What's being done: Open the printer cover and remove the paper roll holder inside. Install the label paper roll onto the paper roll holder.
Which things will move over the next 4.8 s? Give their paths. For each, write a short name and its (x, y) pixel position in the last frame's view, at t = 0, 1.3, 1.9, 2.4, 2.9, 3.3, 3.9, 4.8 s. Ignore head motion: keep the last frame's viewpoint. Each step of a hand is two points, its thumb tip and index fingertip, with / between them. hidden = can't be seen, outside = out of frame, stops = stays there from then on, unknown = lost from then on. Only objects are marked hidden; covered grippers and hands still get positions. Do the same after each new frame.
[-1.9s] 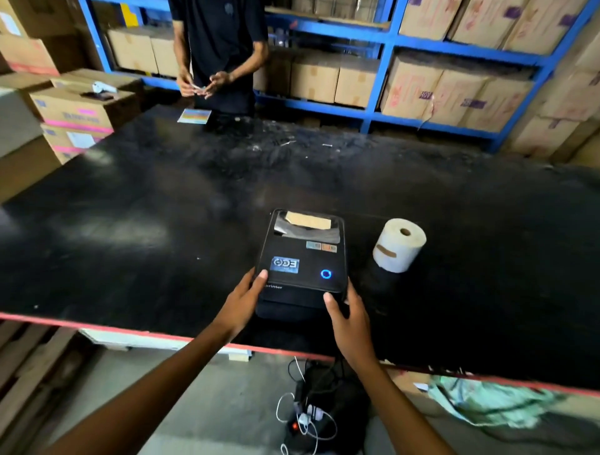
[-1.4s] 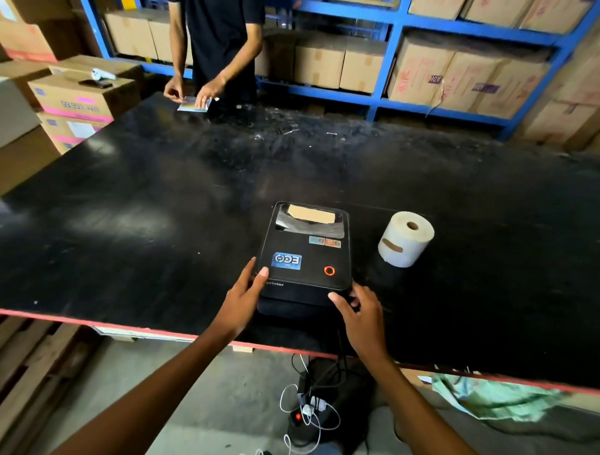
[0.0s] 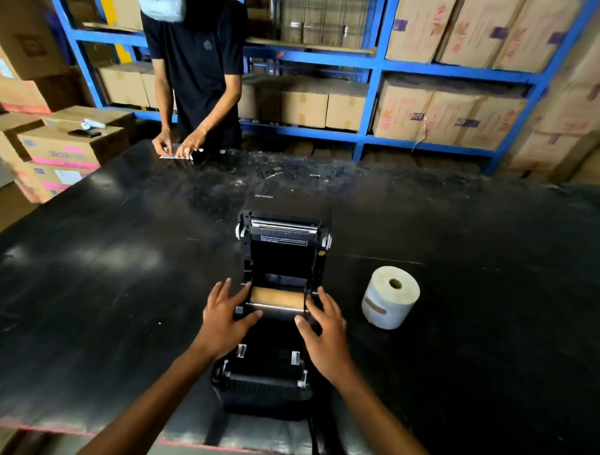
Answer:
white label paper roll: (390, 297) (390, 297) (390, 297) (390, 297) (392, 294) (405, 305) (432, 319) (388, 325)
brown cardboard core tube: (277, 298) (409, 354) (381, 341) (389, 353) stops
black roll holder spindle: (277, 301) (417, 357) (416, 373) (391, 373) stops
tan tape strip: (374, 306) (374, 306) (374, 306) (374, 306) (377, 302) (407, 298) (445, 326) (470, 398)
left hand: (258, 310)/(247, 281) (397, 347)/(395, 343) (366, 336)/(363, 333) (369, 308)/(374, 313) (364, 282)/(371, 295) (396, 284)/(407, 296) (439, 298)/(430, 310) (382, 301)/(384, 312)
right hand: (296, 317)/(303, 295) (430, 355)/(431, 346) (447, 363)/(445, 356) (426, 330)/(432, 317) (386, 297)/(396, 284) (427, 299)/(422, 303) (447, 317)/(450, 315) (433, 345)/(439, 354)

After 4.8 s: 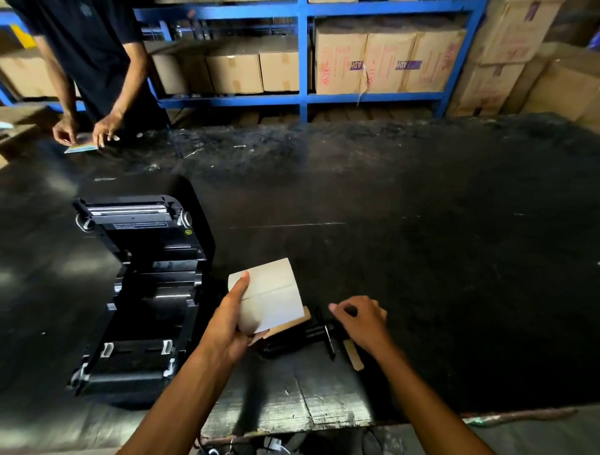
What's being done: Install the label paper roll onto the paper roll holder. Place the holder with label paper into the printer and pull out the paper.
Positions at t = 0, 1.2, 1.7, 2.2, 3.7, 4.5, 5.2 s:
white label paper roll: (266, 296) (246, 277) (252, 282) (275, 278) (306, 266) (219, 283) (118, 289)
black roll holder spindle: (298, 340) (315, 259) (307, 266) (310, 265) (273, 265) (183, 291) hidden
black roll holder end plate: hidden hidden hidden hidden (261, 258) (176, 282) hidden
left hand: (251, 274)/(258, 284) (221, 260)/(228, 263) (228, 264)/(239, 270) (258, 257)/(261, 264) (262, 274)/(261, 269) (163, 283)/(188, 278) (91, 294)/(104, 293)
right hand: (329, 307)/(339, 314) (340, 253)/(347, 243) (323, 261)/(328, 247) (301, 270)/(307, 243) (321, 247)/(314, 245) (231, 267)/(237, 246) (115, 286)/(148, 248)

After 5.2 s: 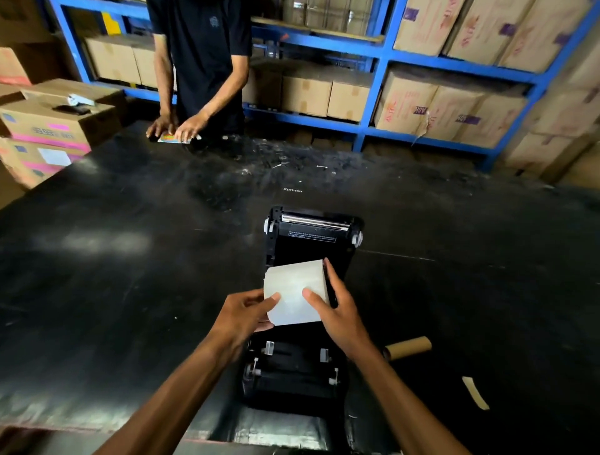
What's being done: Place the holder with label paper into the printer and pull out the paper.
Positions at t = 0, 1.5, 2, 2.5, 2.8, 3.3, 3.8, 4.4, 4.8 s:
white label paper roll: (295, 293) (298, 306) (296, 309) (295, 308) (296, 308) (296, 307) (296, 309) stops
left hand: (280, 294)/(284, 295) (279, 327)/(273, 333) (279, 329)/(276, 335) (273, 327)/(262, 346) (271, 334)/(262, 346) (270, 335)/(267, 343) (272, 330)/(268, 338) (273, 331)/(270, 340) (267, 328)/(266, 339)
right hand: (303, 291)/(323, 259) (322, 329)/(327, 342) (322, 342)/(322, 349) (319, 341)/(320, 347) (318, 340)/(319, 346) (319, 343)/(318, 348) (324, 339)/(323, 345) (323, 339)/(323, 346) (319, 341)/(318, 347)

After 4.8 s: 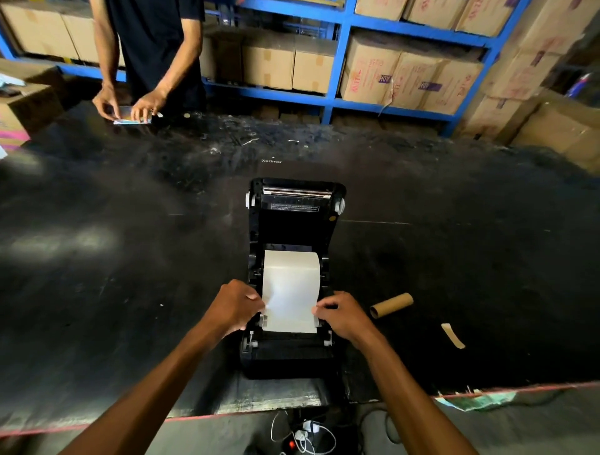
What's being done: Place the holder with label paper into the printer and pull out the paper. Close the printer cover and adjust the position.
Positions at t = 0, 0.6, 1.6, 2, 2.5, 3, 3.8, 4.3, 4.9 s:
black label printer with hinged cover: (292, 272) (292, 272) (292, 272) (292, 272) (292, 272) (292, 272) (286, 289) (286, 293) (285, 294)
white label paper roll: (292, 279) (289, 283) (298, 295) (319, 320) (325, 346) (326, 355) (326, 355) hidden hidden
left hand: (259, 302)/(259, 313) (261, 307)/(253, 317) (272, 348)/(278, 347) (267, 383)/(275, 383) (271, 420)/(271, 410) (228, 330)/(251, 352) (216, 312)/(224, 327) (252, 320)/(228, 329) (252, 326)/(253, 350)
right hand: (311, 308)/(310, 314) (311, 334)/(314, 319) (317, 348)/(316, 350) (319, 383)/(319, 385) (317, 416)/(318, 416) (320, 234)/(318, 222) (314, 292)/(327, 250) (328, 330)/(346, 292) (340, 331)/(332, 323)

